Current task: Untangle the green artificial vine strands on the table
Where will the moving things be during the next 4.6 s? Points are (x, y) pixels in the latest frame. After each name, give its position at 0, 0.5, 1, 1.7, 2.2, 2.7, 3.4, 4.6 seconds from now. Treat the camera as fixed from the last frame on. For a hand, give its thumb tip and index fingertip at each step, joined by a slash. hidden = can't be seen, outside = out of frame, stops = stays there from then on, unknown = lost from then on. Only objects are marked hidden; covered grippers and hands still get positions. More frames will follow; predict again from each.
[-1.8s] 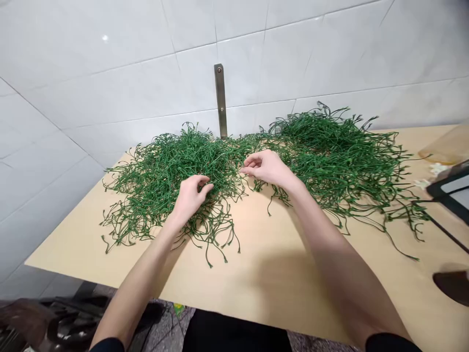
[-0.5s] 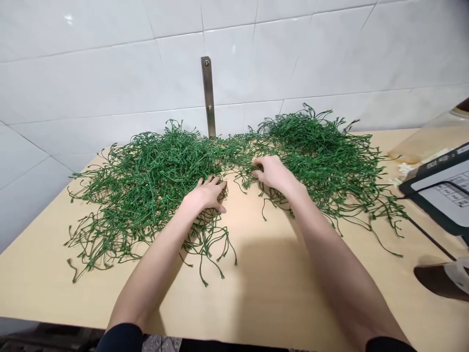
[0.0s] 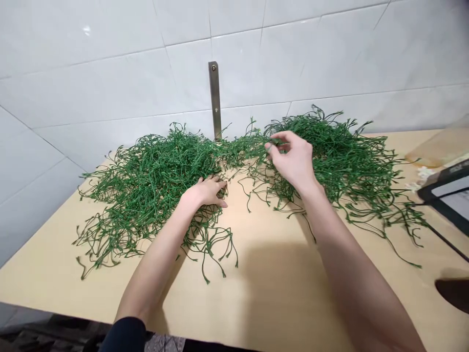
small bunch of green vine strands: (256, 149) (255, 160) (252, 176) (250, 175) (249, 180) (248, 203) (251, 221) (243, 231)
left hand: (227, 207)/(226, 183) (233, 185)/(231, 176) (238, 168)/(238, 161) (247, 166)/(246, 164) (245, 167)/(247, 167) (250, 185)/(248, 185) (256, 210)/(251, 213) (252, 217)/(237, 228)

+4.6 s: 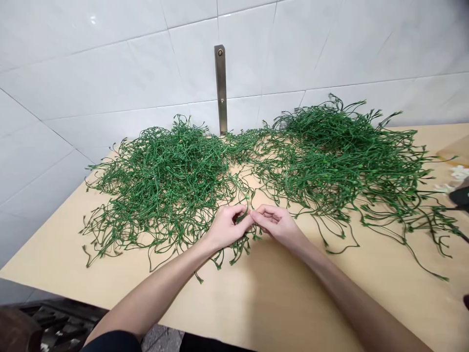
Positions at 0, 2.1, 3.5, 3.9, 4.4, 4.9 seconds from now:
small bunch of green vine strands: (244, 230) (245, 219) (242, 225) (241, 226) (242, 229) (245, 229)
left hand: (255, 215)/(239, 225) (252, 216)/(235, 224) (252, 229)/(245, 229) (252, 213)/(242, 229) (254, 216)/(235, 229) (261, 238)/(241, 235)
right hand: (248, 216)/(258, 225) (270, 198)/(258, 215) (246, 220)/(252, 223) (250, 216)/(248, 210) (242, 227)/(249, 236) (249, 236)/(270, 234)

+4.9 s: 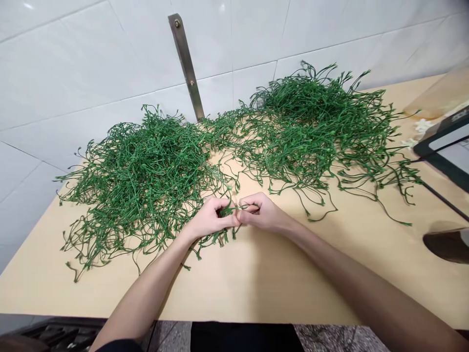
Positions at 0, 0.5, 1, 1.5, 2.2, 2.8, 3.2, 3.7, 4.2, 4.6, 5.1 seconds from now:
small bunch of green vine strands: (229, 215) (228, 218) (211, 210) (216, 204) (221, 209) (223, 209) (224, 211) (224, 210) (224, 208) (225, 210) (221, 211)
single green vine strand: hidden (242, 217) (240, 222) (240, 227) stops
left hand: (245, 221)/(228, 222) (243, 227)/(220, 223) (238, 214)/(211, 215) (218, 196)/(223, 194) (234, 197)/(228, 198) (235, 200)/(228, 198) (237, 204)/(227, 200) (238, 212)/(231, 199) (231, 211)/(226, 197) (241, 210)/(228, 196) (239, 208)/(234, 207)
right hand: (232, 221)/(255, 215) (232, 235)/(259, 220) (232, 212)/(263, 213) (238, 190)/(232, 197) (229, 207)/(231, 211) (232, 197)/(233, 206) (231, 211)/(235, 212) (234, 209)/(231, 198) (237, 204)/(232, 194) (238, 202)/(235, 192) (237, 202)/(237, 193)

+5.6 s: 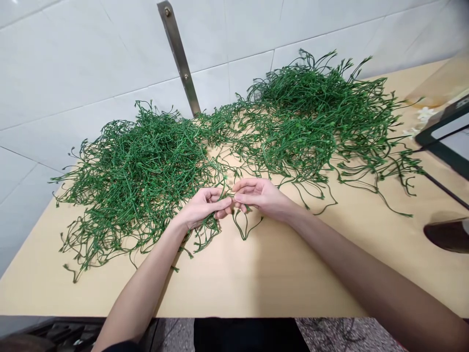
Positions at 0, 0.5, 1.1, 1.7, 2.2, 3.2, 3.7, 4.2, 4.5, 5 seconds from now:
left hand: (237, 201)/(231, 208) (238, 196)/(222, 220) (239, 209)/(224, 216) (243, 220)/(210, 209) (225, 183)/(221, 192) (228, 187)/(221, 190) (232, 196)/(225, 189) (230, 193)/(224, 187) (230, 194)/(222, 188) (233, 194)/(221, 205)
right hand: (234, 199)/(232, 192) (226, 198)/(233, 214) (230, 212)/(247, 206) (221, 223)/(247, 208) (233, 184)/(233, 201) (229, 189)/(230, 207) (235, 186)/(237, 196) (236, 191)/(236, 197) (236, 190)/(235, 197) (234, 198)/(235, 196)

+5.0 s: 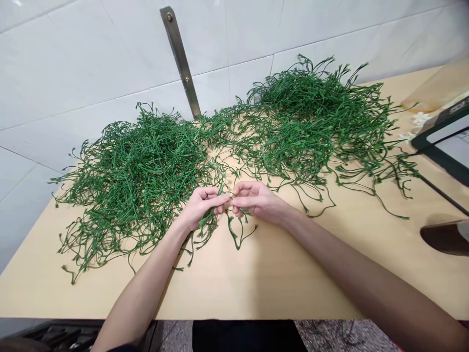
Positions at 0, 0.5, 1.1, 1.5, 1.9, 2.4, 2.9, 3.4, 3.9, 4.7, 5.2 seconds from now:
left hand: (233, 196)/(221, 206) (236, 209)/(223, 213) (236, 199)/(227, 213) (232, 197)/(215, 215) (231, 202)/(222, 221) (240, 211)/(216, 217) (221, 186)/(216, 206) (214, 197)/(217, 194) (226, 196)/(221, 189) (230, 194)/(224, 194) (233, 201)/(229, 198)
right hand: (234, 200)/(234, 197) (231, 208)/(233, 210) (230, 204)/(229, 214) (229, 198)/(241, 209) (225, 207)/(238, 218) (220, 213)/(247, 206) (234, 190)/(237, 204) (231, 191)/(227, 205) (228, 206)/(232, 199) (234, 193)/(236, 189) (230, 201)/(228, 210)

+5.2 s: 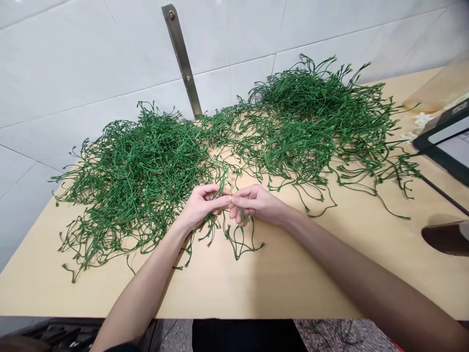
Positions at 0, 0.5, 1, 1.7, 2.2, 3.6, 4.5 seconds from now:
left hand: (234, 201)/(230, 197) (235, 198)/(226, 204) (236, 204)/(227, 216) (241, 213)/(224, 216) (232, 196)/(206, 199) (230, 198)/(222, 187) (225, 190)/(225, 193)
right hand: (231, 200)/(229, 209) (232, 203)/(230, 208) (230, 201)/(236, 209) (227, 211)/(245, 205) (226, 204)/(251, 200) (229, 197)/(229, 199) (243, 183)/(246, 186)

